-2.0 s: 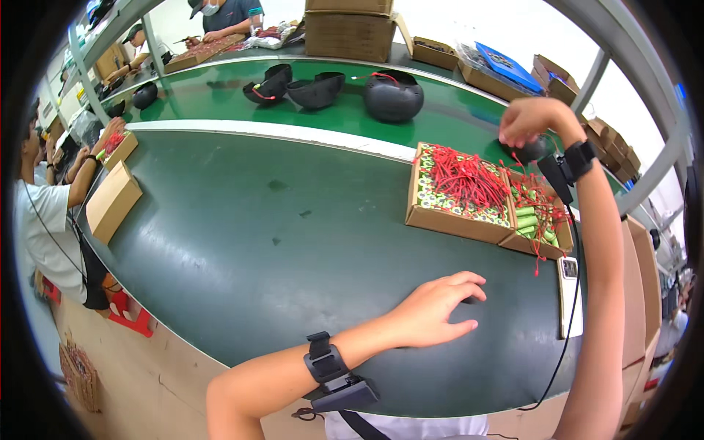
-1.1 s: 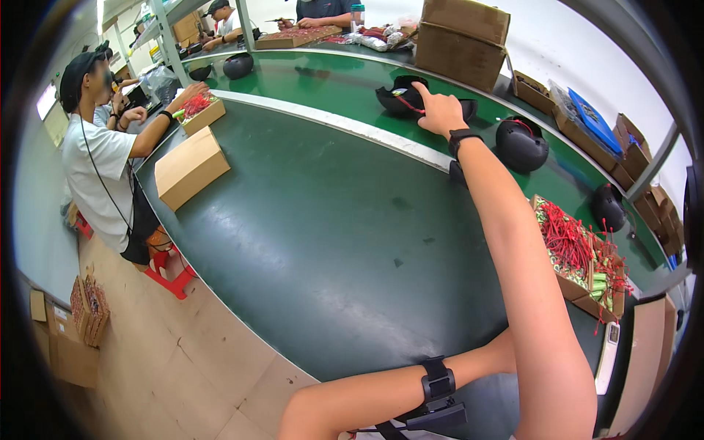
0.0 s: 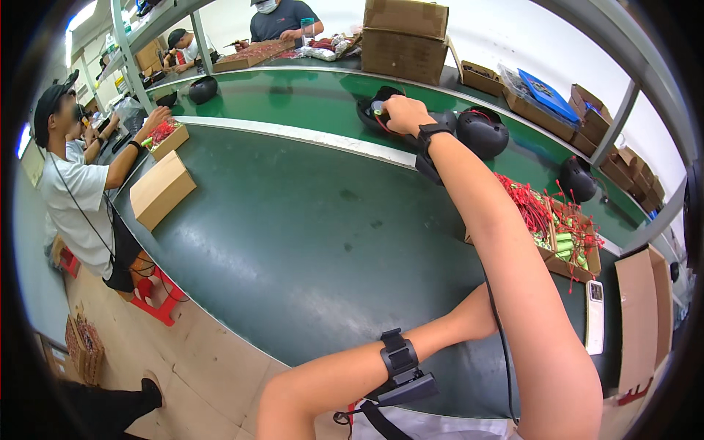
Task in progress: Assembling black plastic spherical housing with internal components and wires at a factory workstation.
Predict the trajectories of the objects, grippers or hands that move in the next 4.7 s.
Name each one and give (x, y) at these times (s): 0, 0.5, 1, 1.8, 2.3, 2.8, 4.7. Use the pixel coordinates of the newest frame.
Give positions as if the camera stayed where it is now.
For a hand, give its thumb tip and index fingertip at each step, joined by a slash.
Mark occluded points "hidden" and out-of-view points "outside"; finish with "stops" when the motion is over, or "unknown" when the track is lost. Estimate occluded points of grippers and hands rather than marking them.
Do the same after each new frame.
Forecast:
black housing half with battery and wires: (380, 110) (387, 79) (596, 277) (534, 324) (531, 323) (544, 314) (522, 323)
plain black housing half: (431, 125) (441, 115) (595, 290) (590, 303) (610, 290) (599, 293) (599, 293)
left hand: (513, 313)/(524, 288) (499, 274)/(501, 276) (536, 294)/(480, 186) (516, 292)/(500, 299) (512, 362)/(506, 325) (505, 355)/(520, 328) (525, 366)/(542, 334)
right hand: (392, 119)/(390, 117) (414, 82)/(406, 75) (560, 262)/(563, 243) (560, 349)/(562, 338) (564, 332)/(570, 327) (512, 352)/(505, 345) (548, 348)/(553, 342)

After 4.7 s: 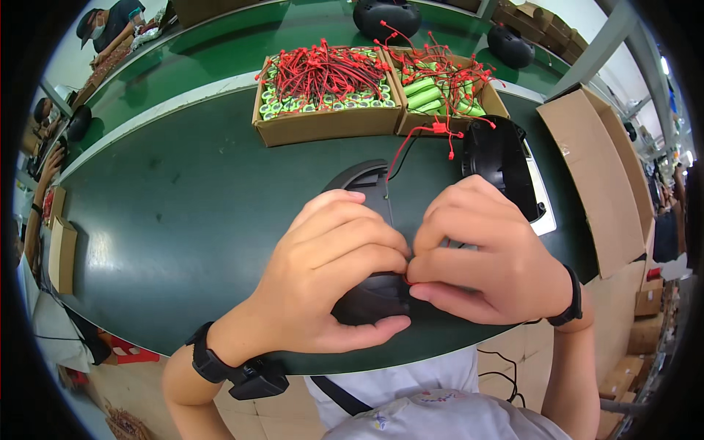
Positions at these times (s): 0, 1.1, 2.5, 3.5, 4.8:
black housing half with battery and wires: (365, 247) (339, 279) (351, 282) (351, 313) (336, 348)
left hand: (396, 315)/(401, 263) (374, 307)/(388, 248) (323, 293)/(367, 249) (322, 321)/(373, 285) (306, 379)/(357, 309)
right hand: (424, 282)/(426, 275) (378, 276)/(382, 256) (453, 223)/(445, 219) (399, 249)/(370, 207) (390, 304)/(363, 229)

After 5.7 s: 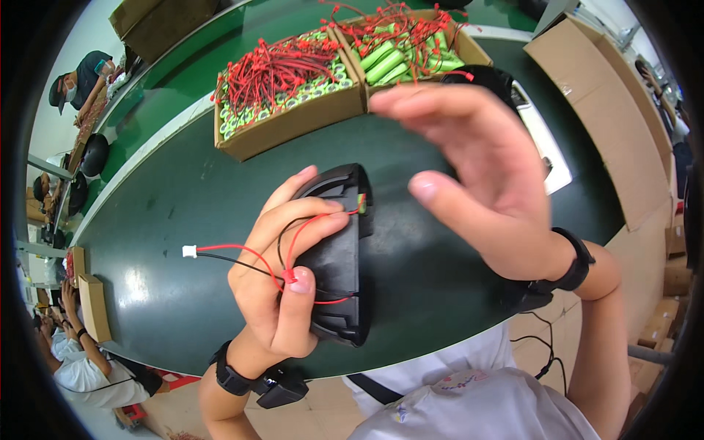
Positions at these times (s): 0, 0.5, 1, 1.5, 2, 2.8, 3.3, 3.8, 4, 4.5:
black housing half with battery and wires: (336, 255) (329, 246) (329, 253) (345, 266) (341, 268) (343, 269) (318, 263) (305, 272) (308, 268) (325, 307)
plain black housing half: (489, 84) (471, 131) (399, 215) (428, 241) (407, 255) (393, 259) (389, 252) (379, 264) (375, 261) (399, 296)
left hand: (308, 274)/(337, 219) (301, 254)/(325, 203) (306, 251)/(327, 205) (327, 275)/(351, 229) (329, 280)/(350, 225) (326, 295)/(352, 237) (358, 305)/(321, 210) (294, 335)/(283, 219) (268, 303)/(268, 191) (179, 239)/(234, 186)
right hand: (427, 187)/(398, 118) (501, 121)/(497, 78) (452, 223)/(428, 140) (437, 214)/(418, 153) (389, 222)/(356, 171) (414, 228)/(355, 165) (406, 183)/(344, 159) (356, 183)/(299, 186) (354, 177)/(302, 180) (348, 244)/(294, 242)

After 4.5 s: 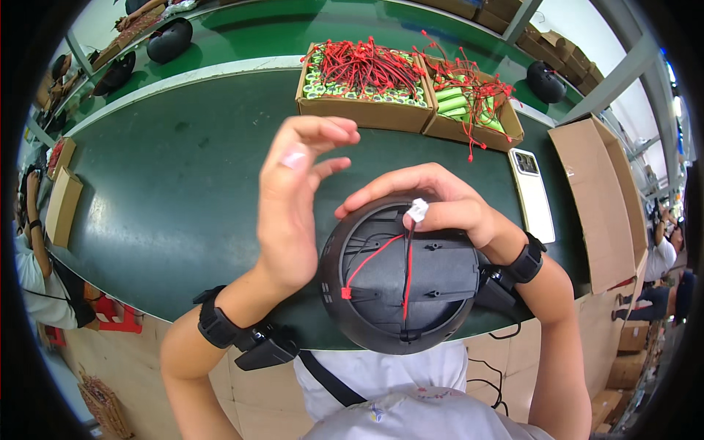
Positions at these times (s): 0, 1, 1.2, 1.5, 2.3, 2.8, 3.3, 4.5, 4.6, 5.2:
black housing half with battery and wires: (365, 273) (400, 162) (394, 161) (395, 171) (370, 156) outside (371, 21) hidden hidden hidden
plain black housing half: (440, 277) (455, 195) (451, 195) (475, 201) (436, 188) outside (392, 24) hidden hidden hidden
black housing half with battery and wires: (121, 68) (121, 68) (121, 68) (121, 68) (121, 68) (121, 68) (121, 68) (121, 68) (121, 68) (139, 62)
plain black housing half: (104, 84) (104, 84) (104, 84) (104, 84) (104, 84) (104, 84) (104, 84) (104, 84) (104, 84) (134, 63)
left hand: (276, 143)/(337, 131) (438, 279)/(349, 86) (437, 280)/(344, 89) (434, 311)/(319, 86) (413, 251)/(363, 95) (378, 196)/(383, 176) (412, 223)/(370, 237) (423, 194)/(380, 205) (424, 195)/(381, 205) (444, 202)/(425, 210)
right hand: (414, 220)/(355, 206) (420, 134)/(376, 146) (440, 142)/(387, 155) (494, 146)/(410, 139) (471, 272)/(413, 99) outside (361, 17)/(387, 10) unknown

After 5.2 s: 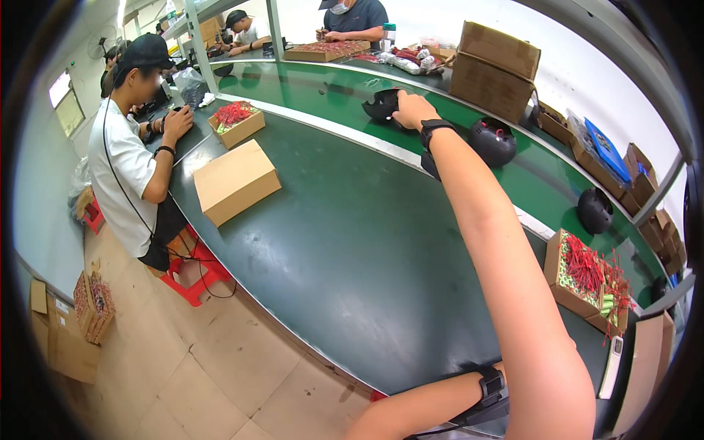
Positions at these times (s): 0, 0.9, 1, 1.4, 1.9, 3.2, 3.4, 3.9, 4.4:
black housing half with battery and wires: (420, 123) (418, 127) (434, 132) (566, 236) (531, 350) (536, 359) (539, 361) (533, 370) (533, 372)
plain black housing half: (382, 106) (387, 97) (400, 91) (599, 157) (602, 324) (609, 350) stops
left hand: (572, 361)/(560, 362) (564, 356)/(554, 360) (565, 348)/(559, 358) (568, 332)/(565, 338) (562, 315)/(560, 303) (565, 367)/(569, 349) (572, 373)/(568, 352) (563, 395)/(569, 365) (563, 383)/(573, 363)
right hand: (397, 114)/(403, 97) (413, 107)/(405, 102) (424, 105)/(425, 96) (597, 184)/(601, 185) (596, 373)/(600, 369) (596, 392)/(613, 372) (593, 393)/(607, 375) (567, 382)/(569, 376) (587, 380)/(594, 367)

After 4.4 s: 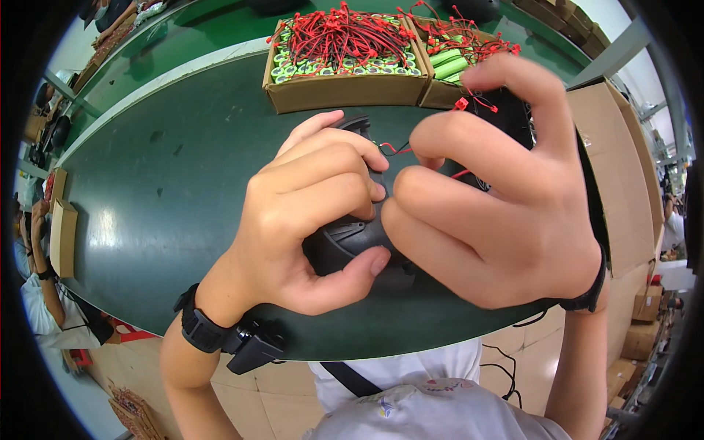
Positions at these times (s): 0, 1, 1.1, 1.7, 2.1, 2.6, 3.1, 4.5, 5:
black housing half with battery and wires: (354, 233) (361, 221) (359, 219) (377, 225) (376, 230) (377, 236) (380, 237) (389, 237) (389, 241)
plain black housing half: (508, 115) (508, 115) (508, 115) (508, 115) (508, 115) (508, 115) (508, 115) (518, 213) (510, 219)
left hand: (371, 258)/(367, 210) (355, 218)/(350, 212) (350, 220)/(350, 212) (366, 220)/(373, 215) (370, 235)/(367, 231) (369, 243)/(364, 240) (377, 250)/(362, 245) (382, 245)/(381, 238) (389, 253)/(383, 243)
right hand: (431, 240)/(419, 205) (460, 179)/(459, 157) (458, 193)/(462, 172) (418, 138)/(375, 92) (409, 186)/(361, 133) (402, 177)/(361, 144) (407, 193)/(367, 142) (533, 261)/(558, 217) (490, 317)/(542, 189)

